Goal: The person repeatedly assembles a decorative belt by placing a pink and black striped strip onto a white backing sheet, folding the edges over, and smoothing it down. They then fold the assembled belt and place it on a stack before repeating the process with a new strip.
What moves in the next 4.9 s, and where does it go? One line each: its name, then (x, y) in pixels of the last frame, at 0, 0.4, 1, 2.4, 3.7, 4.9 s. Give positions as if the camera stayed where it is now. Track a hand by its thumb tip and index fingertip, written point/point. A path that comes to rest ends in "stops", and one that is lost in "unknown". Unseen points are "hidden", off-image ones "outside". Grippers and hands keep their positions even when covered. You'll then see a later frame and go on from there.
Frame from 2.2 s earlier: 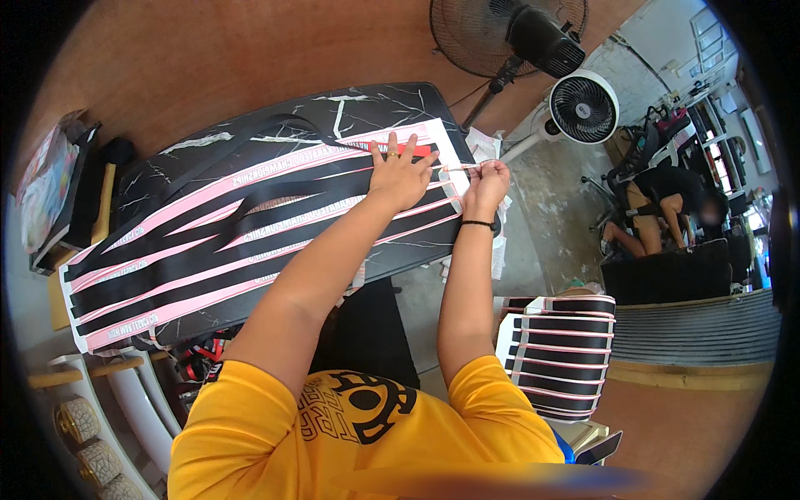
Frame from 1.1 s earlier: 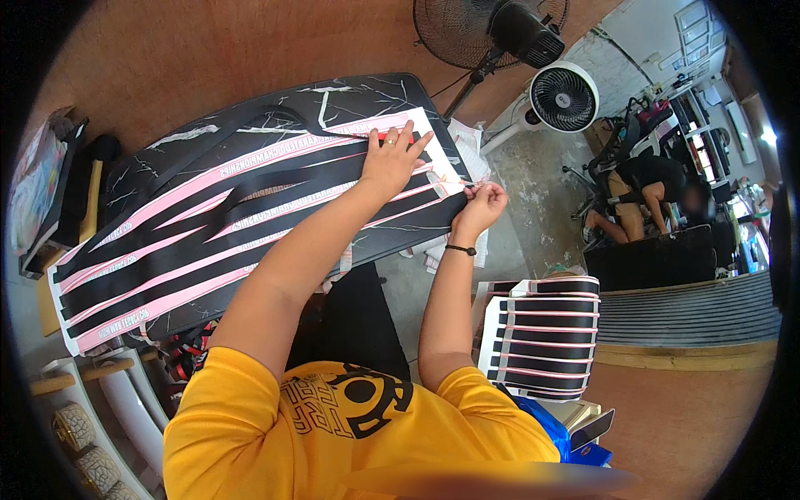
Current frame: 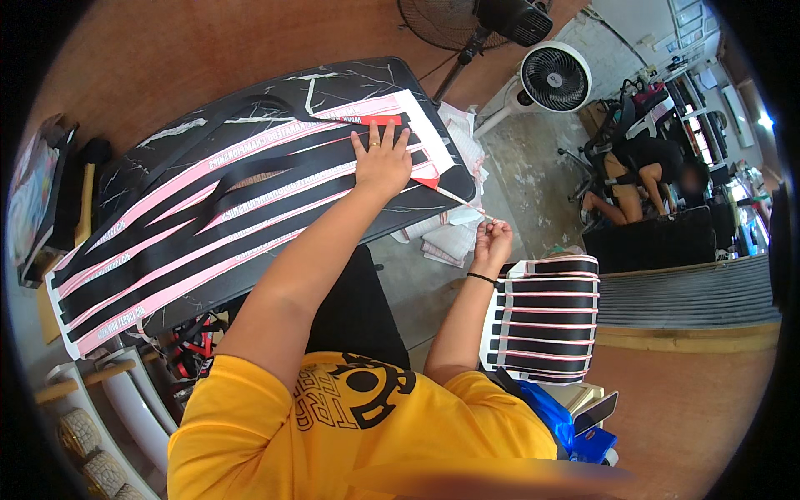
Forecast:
bunch of red and black lanyard straps: (235, 205) (235, 205) (235, 205) (229, 200) hidden (533, 434)
right hand: (499, 220)/(503, 219) (500, 231)/(499, 227) (486, 172)/(497, 161) (383, 189)/(375, 169) unknown

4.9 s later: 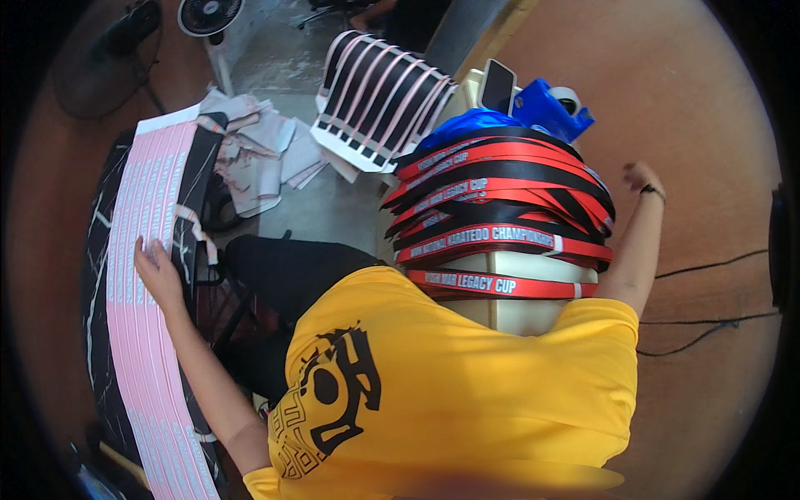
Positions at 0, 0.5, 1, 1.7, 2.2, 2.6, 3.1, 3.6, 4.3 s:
pink printed transfer paper sheet: (140, 287) (140, 287) (140, 309) (144, 260) (151, 265) (134, 293) (138, 302) (160, 301) (173, 302)
left hand: (156, 241)/(141, 237) (177, 458)/(169, 484) (218, 495)/(223, 491) (189, 197)/(182, 197) (167, 252)/(151, 248) (185, 316)/(171, 317) (142, 352)/(137, 373) (213, 319)/(154, 296) (215, 315)/(162, 294)
right hand: (624, 176)/(622, 168) (277, 99)/(276, 80) (194, 119)/(204, 112) (209, 142)/(205, 146) (199, 141)/(197, 139) (127, 240)/(121, 234) (194, 362)/(154, 337) (177, 277)/(169, 261) (190, 251)/(188, 237)

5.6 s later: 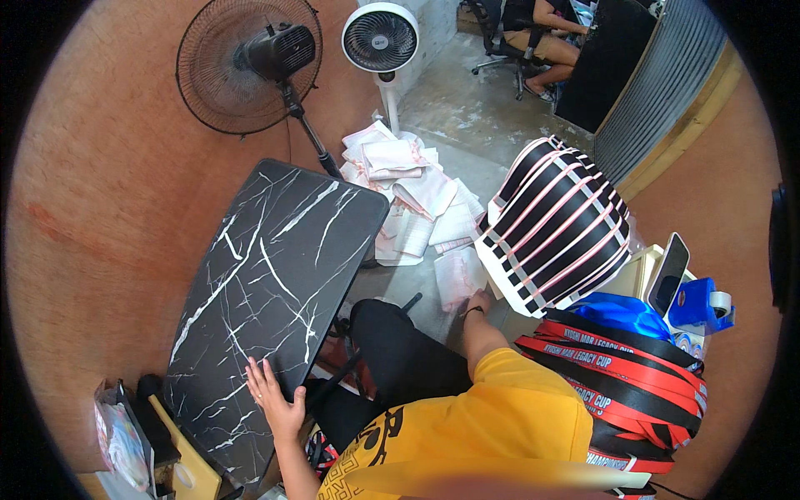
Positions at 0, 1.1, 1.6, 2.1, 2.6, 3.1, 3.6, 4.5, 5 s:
pink printed transfer paper sheet: (458, 278) (385, 159) (369, 147) (369, 147) (369, 147) (369, 147) (369, 147) hidden hidden
paper sheet striped with black straps: (556, 222) (556, 222) (556, 222) (556, 222) (561, 217) (545, 231) (501, 253) (258, 357) (262, 383)
right hand: (478, 291)/(475, 295) (391, 171)/(398, 160) (377, 120)/(380, 120) (492, 179)/(489, 168) (502, 220)/(497, 212) (483, 214)/(482, 210) (382, 234)/(374, 205) (309, 325)/(309, 296) (230, 449)/(221, 442)

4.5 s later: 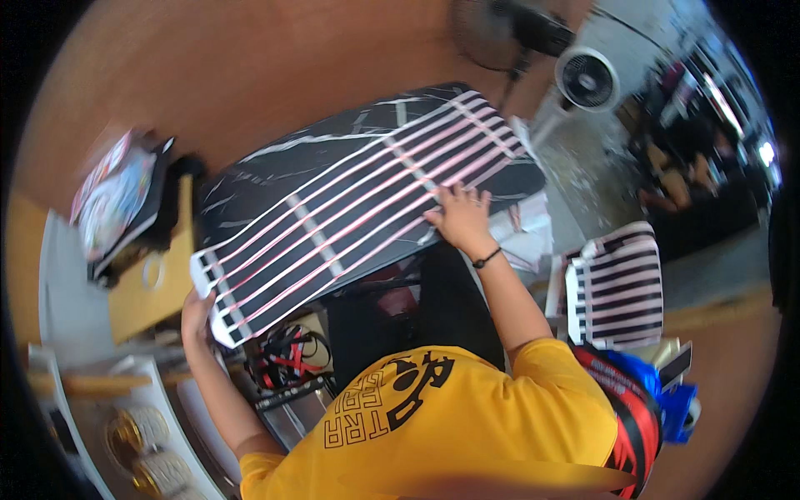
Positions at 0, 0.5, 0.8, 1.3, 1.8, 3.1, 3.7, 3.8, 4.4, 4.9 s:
paper sheet striped with black straps: (362, 200) (308, 223) (295, 227) stops
strip of masking tape: (228, 295) (228, 295) (228, 295) (228, 295) (234, 303) (227, 311) (228, 309) (228, 309) (219, 304) (216, 297)
left hand: (215, 292)/(212, 275) (229, 299)/(226, 284) (226, 293)/(222, 278) (226, 254)/(218, 239) (223, 255)/(213, 238) (236, 277)/(228, 274) (231, 272)/(221, 258) (228, 269)/(221, 259) (225, 302)/(220, 297) (230, 318)/(225, 314)
right hand: (432, 209)/(447, 190) (242, 260)/(237, 248) (228, 267)/(231, 254) (227, 267)/(232, 252) (229, 266)/(232, 261) (230, 244)/(231, 236) (238, 272)/(231, 260) (239, 272)/(232, 260) (235, 261)/(237, 259) (238, 271)/(240, 269)

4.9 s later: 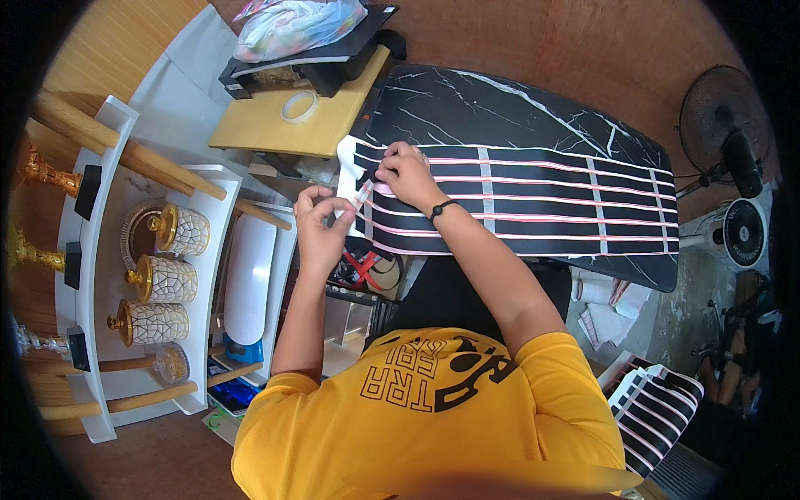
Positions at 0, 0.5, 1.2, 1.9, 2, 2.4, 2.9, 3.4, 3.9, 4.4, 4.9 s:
strip of masking tape: (365, 197) (362, 201) (363, 199) (345, 225) (340, 221) (348, 235) (346, 247) (354, 238) hidden hidden hidden
strip of masking tape: (488, 199) (488, 199) (488, 199) (488, 199) (488, 199) (488, 199) (488, 199) (488, 199) (488, 199) (488, 199) (545, 168)
left hand: (348, 215)/(345, 208) (334, 216)/(330, 209) (336, 234)/(334, 230) (317, 255)/(312, 253) (307, 252)/(303, 251) (316, 273)/(312, 270) (319, 299)/(319, 288) (338, 272)/(344, 269) (397, 153)/(393, 138) (500, 128)/(491, 127) (502, 130)/(490, 127)
right hand: (380, 175)/(382, 173) (375, 200)/(382, 193) (394, 161)/(399, 154) (387, 177)/(395, 174) (385, 175)/(395, 171) (388, 189)/(390, 188) (389, 182)/(394, 176) (502, 142)/(508, 131) (496, 144)/(506, 133) (496, 140)/(508, 134) (501, 140)/(507, 135)

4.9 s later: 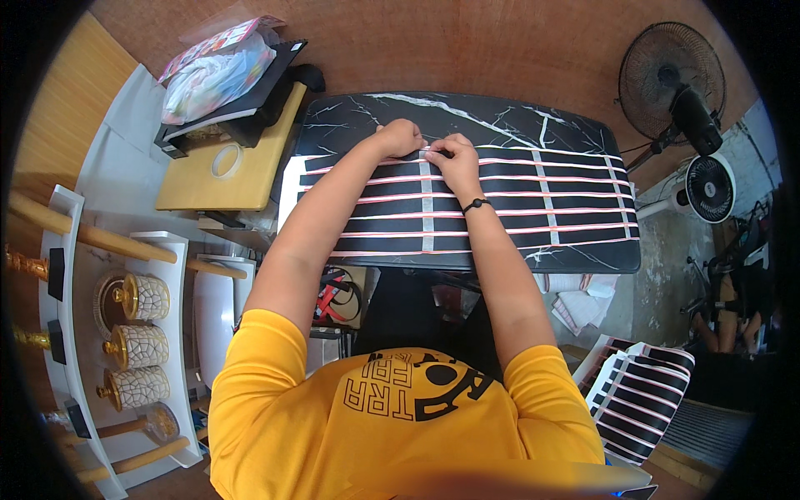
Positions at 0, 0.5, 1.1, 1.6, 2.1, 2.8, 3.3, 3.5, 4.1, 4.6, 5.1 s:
paper sheet striped with black straps: (460, 200) (460, 200) (460, 200) (460, 200) (460, 200) (460, 200) (460, 200) (460, 200) (460, 200) (460, 200) (439, 203)
strip of masking tape: (426, 200) (427, 202) (426, 202) (428, 199) (425, 201) (408, 217) (396, 228) (388, 251) (380, 279) (387, 275) (387, 275)
left hand: (426, 145)/(416, 144) (409, 148)/(407, 138) (417, 157)/(421, 152) (402, 186)/(405, 185) (397, 205)/(396, 203) (369, 242)/(367, 242) (345, 251)/(342, 250) (349, 281)/(346, 281) (334, 326)/(339, 320) (320, 304)/(319, 292) (251, 241)/(236, 233)
right hand: (424, 156)/(430, 150) (418, 170)/(429, 130) (434, 160)/(437, 143) (430, 167)/(436, 159) (433, 180)/(436, 178) (426, 196)/(429, 194) (432, 213)/(436, 209) (431, 199)/(436, 199) (426, 219)/(432, 216) (426, 216)/(430, 209) (400, 244)/(401, 233)

